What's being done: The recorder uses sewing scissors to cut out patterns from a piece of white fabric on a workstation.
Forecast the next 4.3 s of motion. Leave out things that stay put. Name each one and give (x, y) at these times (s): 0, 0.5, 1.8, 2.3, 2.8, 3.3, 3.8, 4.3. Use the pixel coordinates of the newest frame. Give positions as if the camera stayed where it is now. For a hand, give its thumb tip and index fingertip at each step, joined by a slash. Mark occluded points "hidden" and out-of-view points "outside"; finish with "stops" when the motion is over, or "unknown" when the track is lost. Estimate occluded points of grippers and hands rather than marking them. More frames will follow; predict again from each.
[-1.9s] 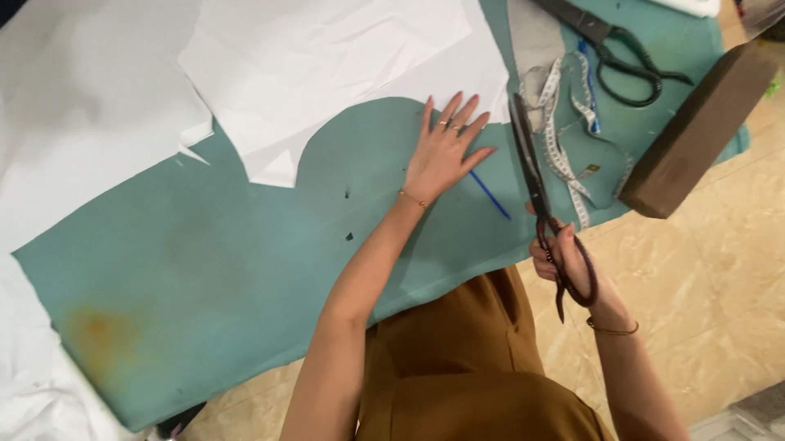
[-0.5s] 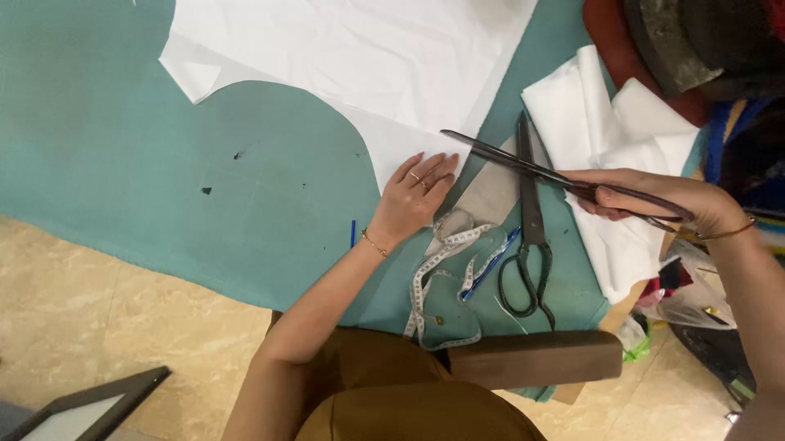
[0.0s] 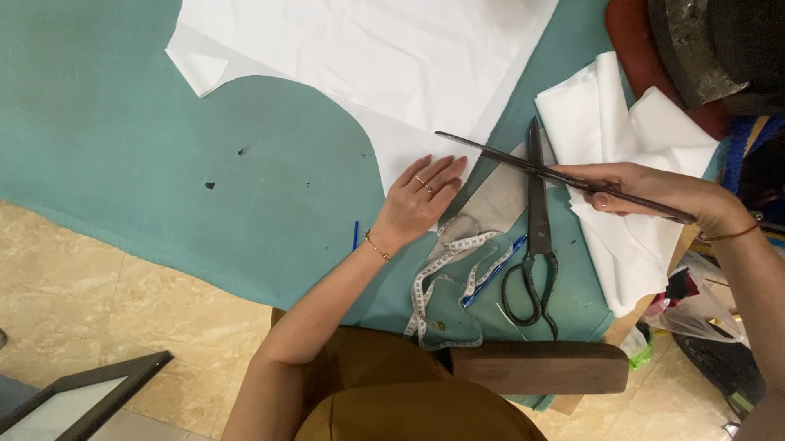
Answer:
large shears with reddish-brown handles: (558, 176) (545, 168) (502, 146) (493, 142) (475, 134) (456, 122) (434, 114) (428, 110)
left hand: (451, 187)/(454, 182) (453, 188)/(455, 183) (453, 189)/(456, 182) (450, 194)/(444, 175) (430, 187)/(418, 161) stops
right hand: (581, 212)/(556, 175) (565, 199)/(543, 168) (518, 170)/(505, 144) (504, 162)/(495, 142) (486, 150)/(475, 132) (465, 136)/(454, 122) (443, 127)/(434, 116) (431, 125)/(426, 113)

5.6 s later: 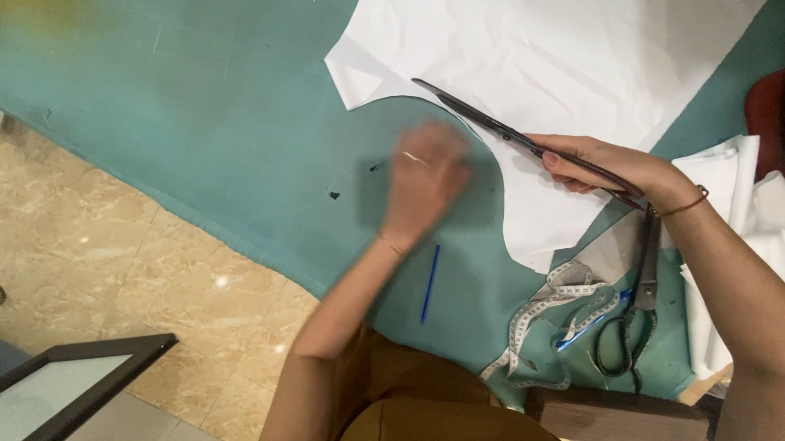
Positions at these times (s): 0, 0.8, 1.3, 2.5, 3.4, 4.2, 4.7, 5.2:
large shears with reddish-brown handles: (527, 143) (507, 129) (501, 127) (471, 109) (474, 222) (546, 344) (465, 303) (444, 288)
curved white fabric offcut: (540, 208) (540, 208) (540, 208) (540, 208) (539, 201) (531, 232) (500, 203) (358, 178)
left hand: (466, 174)/(463, 145) (382, 116)/(355, 82) (382, 115)/(355, 80) (384, 113)/(350, 75) (371, 107)/(366, 99) (507, 216)/(513, 210) (453, 163)/(453, 156) (195, 29)/(187, 16)
right hand: (538, 161)/(516, 141) (520, 146)/(502, 131) (516, 137)/(494, 142) (468, 122)/(460, 109) (488, 253)/(470, 236) (556, 384)/(522, 334) (467, 340)/(439, 313) (447, 318)/(441, 276)

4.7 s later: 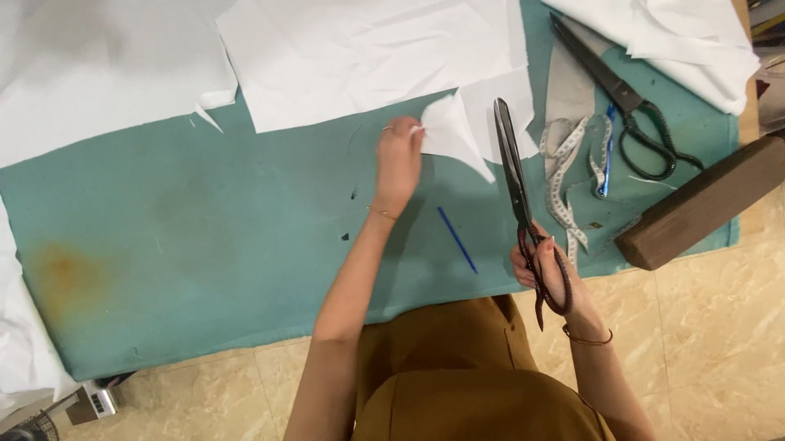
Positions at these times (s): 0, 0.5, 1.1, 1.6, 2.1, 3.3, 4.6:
large shears with reddish-brown handles: (522, 213) (496, 218) (504, 204) (502, 172) (497, 175) (489, 161) (474, 128)
curved white fabric offcut: (472, 123) (365, 199) (302, 204) stops
left hand: (417, 132)/(412, 128) (189, 212)/(179, 209) (439, 152)/(437, 124) (471, 136)/(470, 98) (467, 130)/(466, 101) (467, 134)/(464, 93) (465, 128)/(464, 85)
right hand: (549, 236)/(514, 240) (518, 235)/(488, 214) (529, 206)/(492, 228) (511, 187)/(495, 179) (511, 191)/(492, 175) (489, 174)/(491, 163) (474, 136)/(461, 137)

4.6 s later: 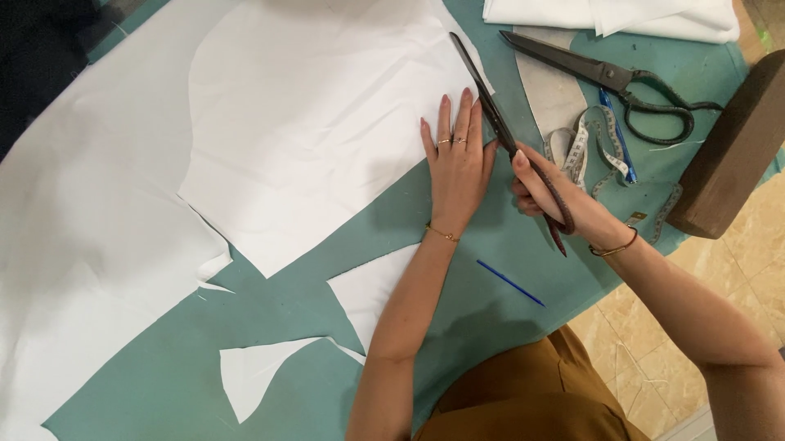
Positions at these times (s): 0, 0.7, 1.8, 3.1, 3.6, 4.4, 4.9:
large shears with reddish-brown handles: (509, 142) (502, 125) (485, 92) (606, 85) (644, 1) outside outside
left hand: (496, 141)/(476, 102) (490, 137)/(476, 100) (489, 135)/(475, 95) (485, 126)/(478, 102) (482, 115)/(455, 94) (499, 82)/(477, 68) (489, 15)/(439, 3)
right hand: (516, 157)/(496, 153) (505, 138)/(495, 129) (492, 100)/(476, 120) (609, 129)/(633, 96) unknown

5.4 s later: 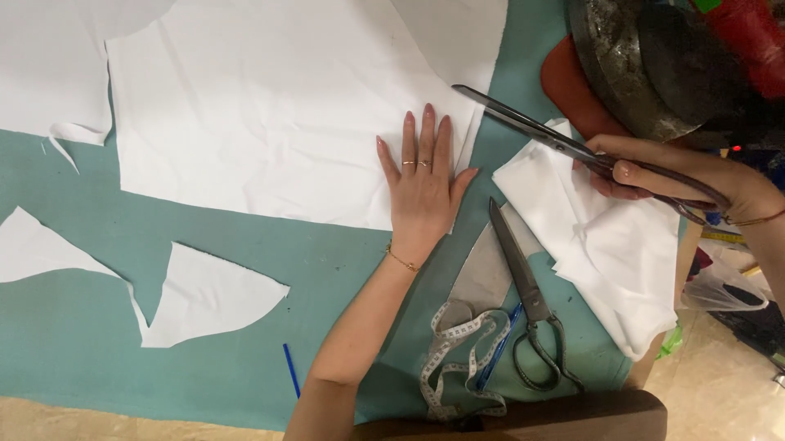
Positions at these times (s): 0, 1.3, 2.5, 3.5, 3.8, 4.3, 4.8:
large shears with reddish-brown handles: (579, 152) (558, 160) (533, 161) (514, 162) (504, 163) (493, 154) (493, 153)
left hand: (476, 170)/(440, 118) (483, 182)/(466, 132) (478, 176)/(451, 128) (469, 164)/(446, 128) (466, 161)/(444, 125) (463, 159)/(448, 127) (460, 157)/(447, 126)
right hand: (625, 169)/(593, 152) (562, 168)/(553, 191) (533, 178)/(536, 197) (517, 173)/(514, 199) (510, 169)/(501, 199) (504, 160)/(493, 193) (506, 153)/(490, 190)

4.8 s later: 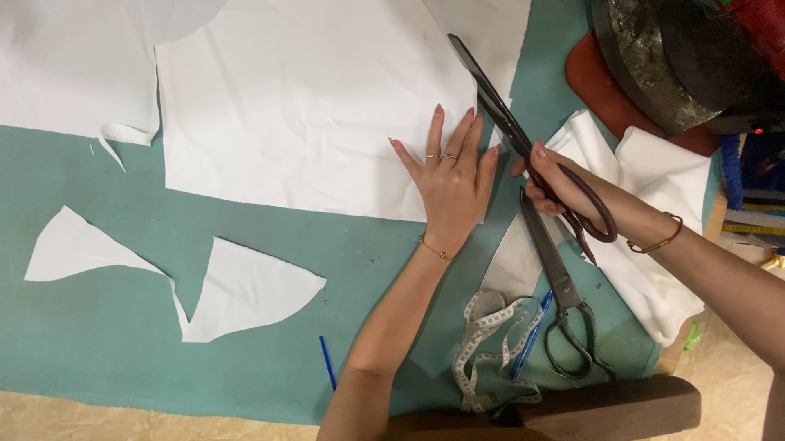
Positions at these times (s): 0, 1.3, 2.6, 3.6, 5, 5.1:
large shears with reddish-brown handles: (522, 143) (509, 130) (571, 157) (553, 167) (538, 143) (547, 152)
left hand: (491, 148)/(478, 118) (490, 150)/(479, 122) (514, 176)/(493, 126) (510, 169)/(483, 126) stops
right hand: (538, 142)/(519, 181) (518, 131)/(509, 170) (579, 163)/(560, 186) (562, 175)/(551, 205) (553, 142)/(528, 172) (559, 153)/(535, 180)

